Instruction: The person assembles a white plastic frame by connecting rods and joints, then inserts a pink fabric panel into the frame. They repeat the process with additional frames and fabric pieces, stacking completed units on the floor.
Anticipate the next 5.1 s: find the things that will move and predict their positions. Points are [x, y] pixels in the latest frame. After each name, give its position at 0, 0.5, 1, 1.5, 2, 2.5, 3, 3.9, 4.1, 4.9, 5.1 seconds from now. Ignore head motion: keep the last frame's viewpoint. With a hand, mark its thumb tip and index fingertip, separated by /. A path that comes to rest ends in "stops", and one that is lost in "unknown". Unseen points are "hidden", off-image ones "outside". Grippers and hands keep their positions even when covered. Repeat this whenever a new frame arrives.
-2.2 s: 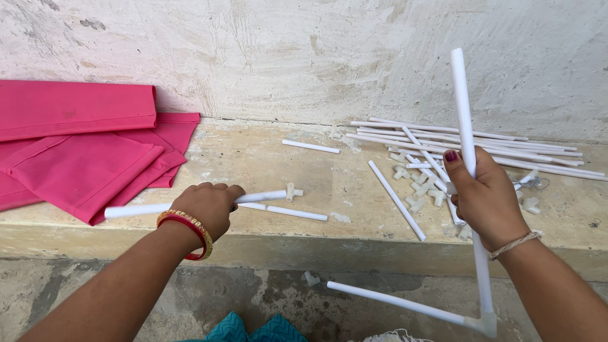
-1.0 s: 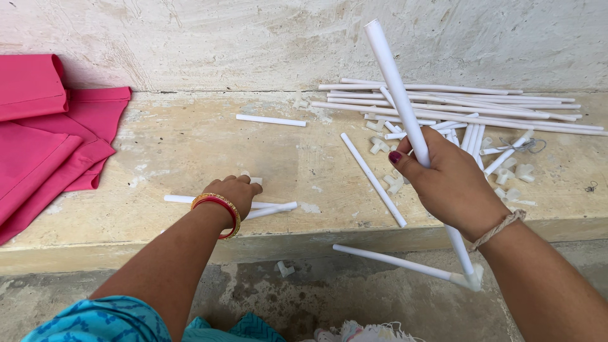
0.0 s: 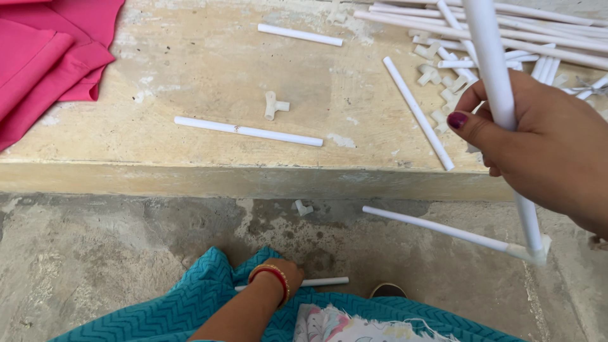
white plastic rod: [292, 283] [287, 260] [233, 158] [234, 147] [261, 136] [417, 121] [445, 96] stops
cracked white plastic rod: [248, 131] [248, 131] [248, 131] [247, 138] [268, 131] [428, 105] [456, 97] stops
white three-way connector: [275, 105] [275, 105] [275, 105] [275, 105] [275, 105] [275, 105] [278, 118] hidden hidden hidden hidden
white three-way connector: [303, 208] [303, 208] [303, 208] [303, 208] [303, 208] [303, 208] [303, 208] [303, 208] [310, 216] [340, 247] [412, 112]
short white plastic rod: [491, 57] [501, 69] [491, 32] [451, 42] [531, 33] outside [586, 36] [560, 60] [547, 72] [530, 84] [520, 89]
white plastic rod: [525, 209] [498, 197] [522, 213] [495, 213] [526, 218] [597, 254] [584, 239] [538, 232] [540, 229] [526, 224] [550, 232]
white plastic rod: [435, 227] [409, 214] [429, 231] [410, 228] [429, 230] [493, 252] [486, 247] [445, 233] [450, 233] [440, 223] [458, 232]
white three-way connector: [535, 254] [495, 242] [532, 264] [504, 251] [526, 267] [598, 311] [591, 299] [533, 275] [538, 270] [524, 256] [560, 273]
white three-way connector: hidden hidden hidden hidden hidden hidden hidden hidden [540, 193] [526, 197] [505, 200]
left hand: [281, 292]/[290, 280] [286, 268]/[293, 255] [231, 160]/[241, 155] [233, 140]/[239, 130] [261, 137]/[264, 130] [406, 103]/[402, 108] [265, 132]/[273, 103] [365, 195]/[364, 196] [300, 235]/[316, 219] [342, 238]/[338, 233] [410, 116]/[398, 98]
right hand: [456, 124]/[468, 126] [449, 120]/[457, 121] [462, 138]/[473, 119] [440, 149]/[449, 140] [496, 141]/[493, 136] [571, 159]/[563, 157] [542, 147]/[550, 146] [512, 160]/[515, 159] [511, 164]/[512, 162] [492, 179]/[499, 164] [504, 187]/[508, 156]

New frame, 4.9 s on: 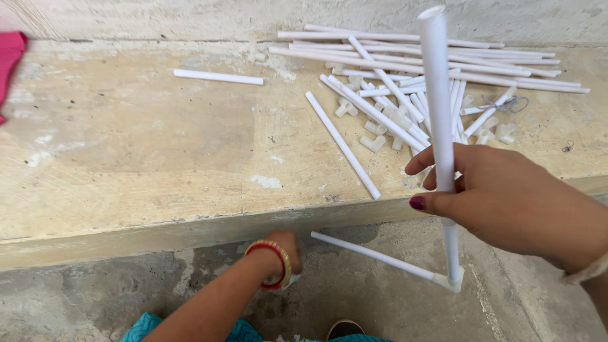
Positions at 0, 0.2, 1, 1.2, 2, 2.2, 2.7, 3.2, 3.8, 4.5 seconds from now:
white three-way connector: [294, 276] [338, 136] [324, 139] stops
short white plastic rod: [438, 105] [424, 112] outside outside outside [23, 236] [269, 92] [234, 141] [169, 232] [169, 232]
white plastic rod: [450, 247] [469, 258] outside outside [512, 309] [533, 293] [571, 265] [530, 256] [228, 222] outside
white plastic rod: [372, 254] [385, 267] hidden hidden hidden [504, 315] outside outside [303, 336] outside
white three-way connector: [452, 281] [482, 301] hidden hidden outside outside outside outside [369, 237] [275, 330]
white three-way connector: [447, 219] [422, 231] outside outside [388, 139] [474, 143] [415, 165] [382, 177] [32, 212] hidden
left hand: [294, 267]/[290, 261] [332, 143]/[320, 124] outside outside outside outside/[15, 190] [253, 81]/[228, 59] [299, 82]/[298, 39] [62, 231]/[102, 202] outside
right hand: [414, 204]/[421, 185] [419, 216]/[423, 181] outside/[1, 320] outside [333, 179]/[326, 118] [427, 164]/[439, 109] [413, 187]/[412, 121] [370, 196]/[400, 162] [313, 258]/[329, 235] outside

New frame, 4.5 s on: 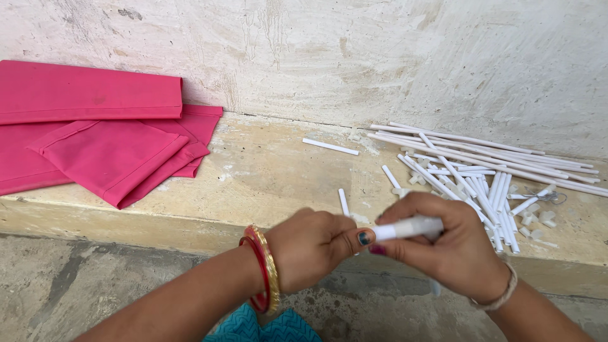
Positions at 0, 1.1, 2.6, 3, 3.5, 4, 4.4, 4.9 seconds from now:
short white plastic rod: [346, 211] [346, 211] [346, 211] [346, 211] [346, 211] [346, 211] [346, 211] [326, 217]
white plastic rod: [328, 242] [236, 168] [241, 190] [273, 219] [329, 179] [226, 167] [271, 197] [278, 198]
white plastic rod: [435, 280] [505, 261] [254, 194] [283, 221] [341, 170] [238, 158] [280, 193] [286, 192]
white three-way connector: [420, 227] [485, 193] [496, 171] [432, 152] [365, 131] stops
white three-way connector: hidden hidden hidden [250, 267] [346, 223] [300, 256] [390, 206] [349, 146]
left hand: [362, 239]/[333, 256] [263, 145]/[247, 167] [275, 175]/[265, 185] [294, 205]/[290, 208] [337, 156]/[341, 159] [234, 161]/[238, 162] [277, 180]/[281, 184] [286, 182]/[290, 186]
right hand: [381, 248]/[382, 229] [470, 181]/[459, 189] [500, 163]/[490, 164] [421, 208]/[426, 192] [344, 186]/[334, 206] [309, 250]/[305, 232] [396, 183]/[394, 193] [326, 247]/[342, 262]

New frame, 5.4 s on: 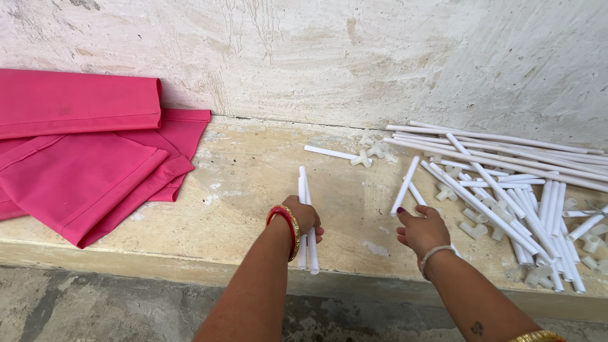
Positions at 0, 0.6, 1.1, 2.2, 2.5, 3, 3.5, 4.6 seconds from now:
white plastic rod: [302, 222] [408, 185] [408, 185] [408, 185] [408, 185] [408, 185] hidden hidden
white plastic rod: [309, 219] [383, 190] [383, 190] [383, 190] [383, 190] [383, 190] hidden hidden
folded pink fabric panel: [72, 103] [72, 103] [72, 103] [72, 103] [72, 103] [72, 103] [72, 103] [126, 188]
left hand: [315, 219]/[307, 206] [361, 202]/[331, 176] [418, 171]/[374, 148] [192, 165]/[163, 171] [141, 189]/[102, 197] [84, 210]/[54, 209] [126, 168]/[129, 153] outside
right hand: [397, 212]/[408, 213] [432, 228]/[450, 218] [581, 136]/[423, 141] [354, 167]/[351, 104] [320, 116]/[327, 113] [249, 162]/[265, 165] [238, 159]/[248, 149] [223, 183]/[218, 156]

